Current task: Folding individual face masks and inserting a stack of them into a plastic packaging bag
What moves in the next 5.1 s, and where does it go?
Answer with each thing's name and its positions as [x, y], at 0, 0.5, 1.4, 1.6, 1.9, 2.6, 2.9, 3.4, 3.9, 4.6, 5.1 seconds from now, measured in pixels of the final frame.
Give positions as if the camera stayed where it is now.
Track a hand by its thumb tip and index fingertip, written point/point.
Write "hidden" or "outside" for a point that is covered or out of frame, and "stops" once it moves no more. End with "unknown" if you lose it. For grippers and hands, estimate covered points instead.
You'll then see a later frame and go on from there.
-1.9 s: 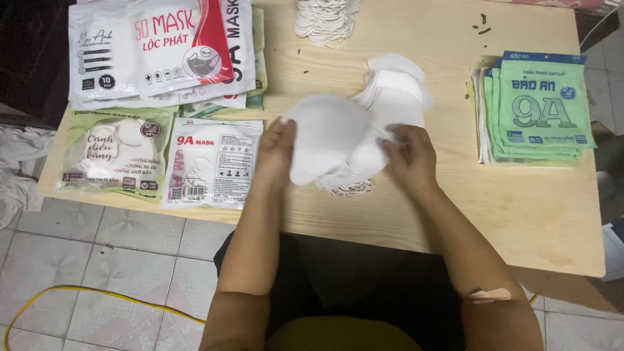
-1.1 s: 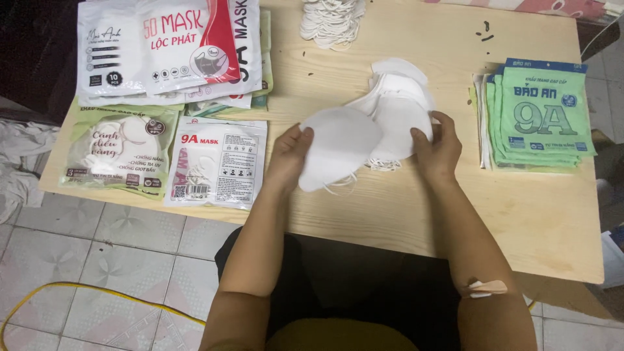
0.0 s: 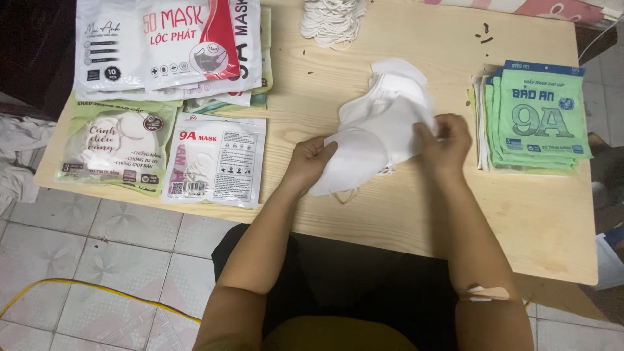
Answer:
stack of folded white masks: [348, 161] [349, 164] [348, 165] [348, 165] [341, 160] [352, 167] [354, 166] [345, 165] [353, 171] [323, 137] [324, 139]
white folded face mask: [398, 135] [374, 161] hidden hidden hidden hidden hidden hidden hidden hidden hidden
white folded face mask: hidden [393, 118] [391, 132] [390, 134] [394, 137] [366, 165] hidden hidden hidden hidden hidden
white folded face mask: hidden hidden hidden hidden hidden hidden [380, 121] [379, 159] [358, 170] hidden hidden
white folded face mask: hidden hidden hidden hidden hidden hidden hidden hidden [380, 124] [375, 150] [396, 135]
left hand: [335, 142]/[340, 143] [338, 142]/[344, 142] [340, 146]/[344, 143] [339, 146]/[342, 142] [334, 142]/[335, 140] [337, 143]/[341, 142] [339, 142]/[343, 146] [335, 140]/[340, 140] [347, 148]/[349, 144] [291, 122]/[294, 115] [297, 121]/[300, 113]
right hand: [420, 125]/[436, 121] [389, 148]/[401, 139] [404, 143]/[419, 122] [406, 138]/[416, 124] [420, 131]/[427, 128] [391, 143]/[401, 138] [387, 149]/[395, 144] [416, 140]/[424, 137] [376, 152]/[383, 150] [392, 149]/[397, 144] [414, 132]/[430, 115]

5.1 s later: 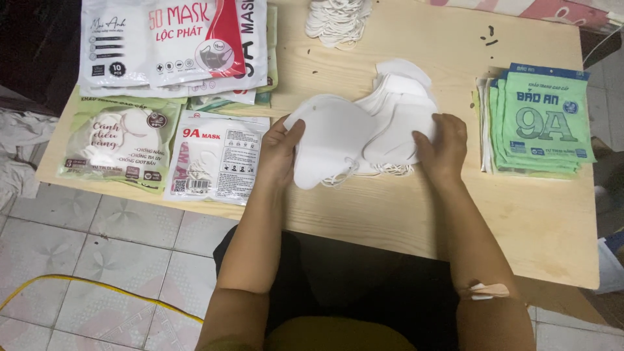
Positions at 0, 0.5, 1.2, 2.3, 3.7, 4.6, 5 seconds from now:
stack of folded white masks: [329, 138] [327, 139] [335, 146] [332, 147] [297, 110] [340, 179] [355, 183]
white folded face mask: [400, 137] [400, 138] [421, 142] hidden hidden hidden hidden
white folded face mask: hidden hidden hidden [400, 139] hidden [372, 196] [365, 185]
left hand: [302, 120]/[305, 112] [300, 121]/[304, 114] [313, 129]/[316, 122] [310, 131]/[312, 122] [282, 118]/[278, 105] [351, 160]/[354, 155] [353, 162]/[358, 157]
right hand: [418, 133]/[435, 117] [410, 139]/[431, 115] [439, 132]/[449, 127] [416, 142]/[438, 115] [403, 102]/[403, 102] [369, 175]/[372, 162] [368, 164]/[372, 153]

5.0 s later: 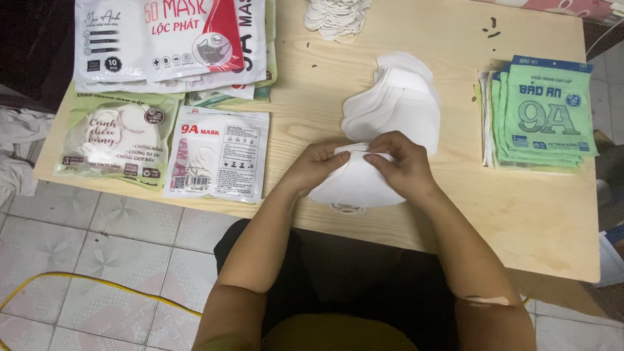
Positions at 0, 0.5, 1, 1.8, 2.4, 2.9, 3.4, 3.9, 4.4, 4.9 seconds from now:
stack of folded white masks: [355, 177] [354, 171] [352, 169] [344, 157] [352, 168] [352, 166] [344, 161] [355, 171] [350, 164] [347, 159]
white folded face mask: [408, 119] [408, 119] [402, 127] [407, 162] hidden hidden hidden hidden hidden hidden
white folded face mask: hidden hidden hidden hidden [407, 113] [402, 128] [426, 139] [363, 170] hidden hidden
white folded face mask: hidden hidden hidden hidden hidden hidden hidden [407, 116] [403, 123] [428, 118]
left hand: [353, 155]/[358, 151] [349, 150]/[350, 146] [348, 148]/[349, 142] [333, 138]/[336, 130] [348, 149]/[347, 142] [346, 145]/[345, 138] [337, 144]/[342, 133] [352, 147]/[351, 138] [345, 143]/[343, 135] [336, 142]/[340, 133]
right hand: [368, 158]/[372, 146] [393, 133]/[393, 128] [413, 137]/[430, 113] [428, 138]/[431, 127] [378, 144]/[380, 136] [414, 133]/[425, 121] [447, 124]/[459, 113] [366, 154]/[373, 148] [417, 131]/[435, 109] [460, 105]/[472, 106]

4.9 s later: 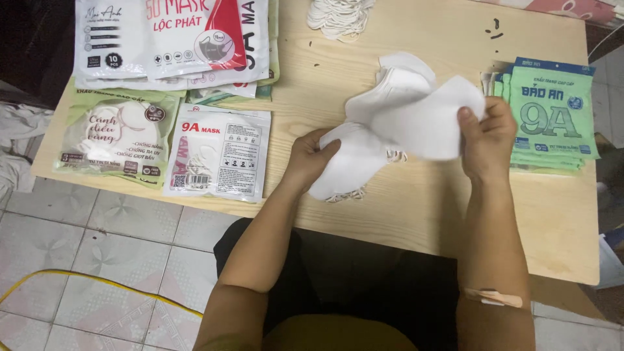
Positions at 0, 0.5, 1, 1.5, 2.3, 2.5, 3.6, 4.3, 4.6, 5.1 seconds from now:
stack of folded white masks: [349, 160] [356, 171] [351, 189] [372, 186] [377, 188] [369, 189] [358, 176] [349, 169] stops
white folded face mask: [431, 120] [361, 171] hidden hidden hidden hidden hidden hidden hidden hidden
left hand: [338, 143]/[341, 134] [353, 148]/[348, 136] [341, 159]/[341, 145] [353, 154]/[361, 164] [341, 149]/[346, 157] [359, 163]/[368, 166] [328, 139]/[347, 139] [332, 125]/[350, 131] [331, 127]/[350, 131] [337, 124]/[355, 125]
right hand: [464, 108]/[475, 109] [372, 153]/[376, 144] [367, 202]/[366, 170] [376, 183]/[375, 169] [388, 170]/[383, 157] [385, 190]/[378, 163] [356, 178]/[363, 161] [374, 173]/[365, 157] [373, 177]/[364, 159] [373, 175]/[365, 165]

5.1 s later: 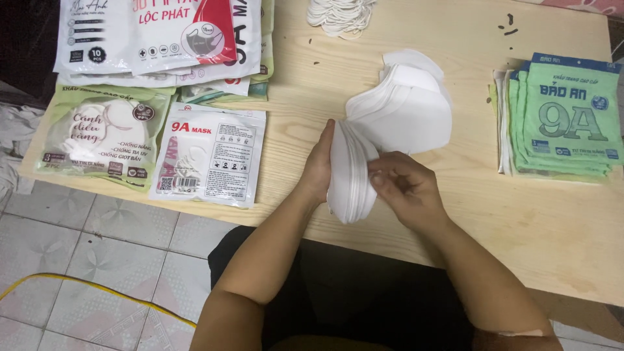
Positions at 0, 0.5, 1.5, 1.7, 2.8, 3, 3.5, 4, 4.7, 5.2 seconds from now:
right hand: [376, 178]/[367, 167] [380, 173]/[368, 162] [372, 182]/[369, 162] [371, 181]/[368, 160] [374, 179]/[367, 161] [370, 183]/[369, 164] [376, 176]/[370, 158] [379, 169]/[374, 148] [378, 171]/[370, 151] [365, 188]/[369, 158]

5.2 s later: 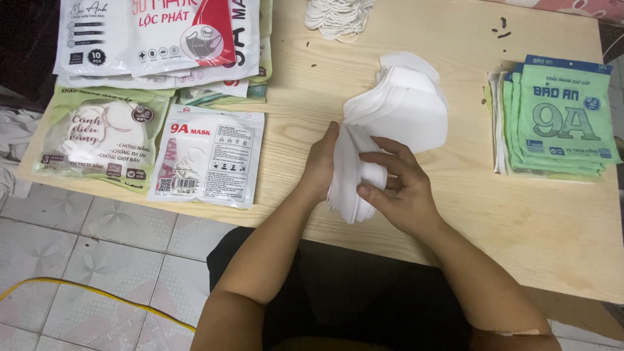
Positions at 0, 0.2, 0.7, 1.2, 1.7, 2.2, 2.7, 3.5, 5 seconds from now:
stack of folded white masks: [354, 173] [354, 172] [352, 169] [311, 151] [321, 155] [337, 154] [355, 168] [357, 147] [382, 154]
white folded face mask: hidden hidden [403, 120] [403, 120] [395, 123] [386, 151] [360, 172] hidden hidden
left hand: [333, 125]/[350, 135] [334, 124]/[351, 135] [338, 120]/[348, 131] [306, 115]/[320, 124] [305, 109]/[326, 117] [306, 115]/[327, 120] [320, 123]/[332, 130] [353, 174]/[344, 145] [369, 179]/[361, 153]
right hand: [362, 188]/[366, 159] [367, 182]/[368, 154] [370, 173]/[383, 136] [421, 136]/[444, 113] [414, 142]/[455, 106] [427, 142]/[435, 133] [353, 181]/[369, 144] [383, 183]/[392, 131] [375, 184]/[381, 161]

